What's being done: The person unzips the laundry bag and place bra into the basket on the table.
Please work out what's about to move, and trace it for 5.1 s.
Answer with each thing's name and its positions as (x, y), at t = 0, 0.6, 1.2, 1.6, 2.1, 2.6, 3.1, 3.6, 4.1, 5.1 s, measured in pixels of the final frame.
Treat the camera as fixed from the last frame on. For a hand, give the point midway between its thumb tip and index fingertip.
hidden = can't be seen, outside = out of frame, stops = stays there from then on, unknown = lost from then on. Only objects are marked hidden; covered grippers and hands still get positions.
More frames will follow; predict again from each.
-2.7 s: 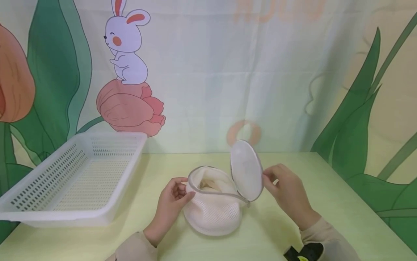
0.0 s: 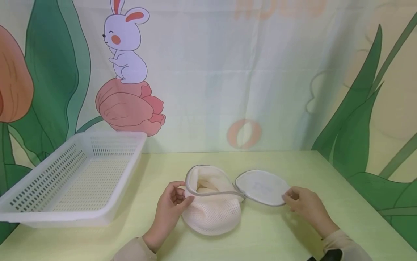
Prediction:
white mesh laundry bag: (212, 203) (212, 203) (212, 203) (212, 203) (211, 203) (211, 203) (209, 204) (211, 207) (212, 208) (208, 211)
left hand: (192, 186) (192, 186) (192, 186) (192, 187) (193, 187) (193, 188) (188, 178) (209, 173) (210, 181) (200, 186)
right hand: (278, 193) (264, 190) (246, 193) (238, 193) (232, 196) (232, 199) (232, 200) (231, 201) (230, 204) (231, 205)

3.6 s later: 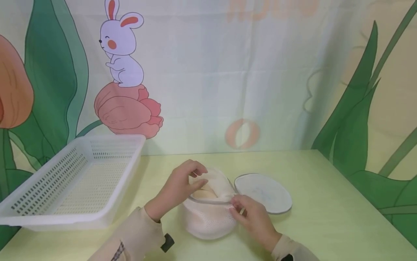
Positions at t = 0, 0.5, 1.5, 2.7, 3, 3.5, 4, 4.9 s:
white mesh laundry bag: (209, 207) (210, 208) (206, 211) (206, 213) (206, 213) (207, 214) (205, 218) (206, 220)
beige padded bra: (205, 194) (205, 194) (204, 196) (201, 198) (201, 198) (201, 198) (199, 204) (199, 204)
left hand: (206, 174) (208, 182) (198, 187) (194, 192) (194, 189) (195, 193) (191, 200) (191, 196)

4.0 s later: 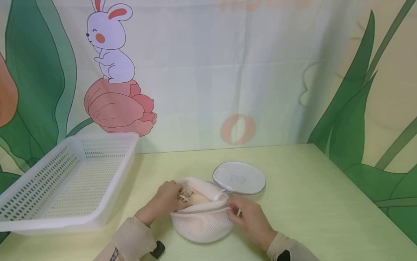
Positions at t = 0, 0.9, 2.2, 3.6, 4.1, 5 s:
beige padded bra: (197, 199) (197, 199) (192, 191) (186, 180) (181, 174) (171, 163)
left hand: (188, 196) (188, 192) (183, 173) (170, 162) (160, 157) (154, 147)

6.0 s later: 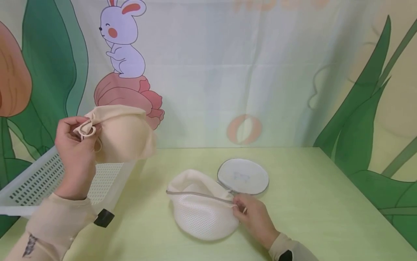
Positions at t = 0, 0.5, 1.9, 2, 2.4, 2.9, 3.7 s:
beige padded bra: (123, 134) (95, 144) (99, 179) (99, 179) (97, 180) (95, 183) (94, 184)
left hand: (103, 123) (76, 132) (100, 165) (98, 164) (94, 166) (89, 171) (89, 171)

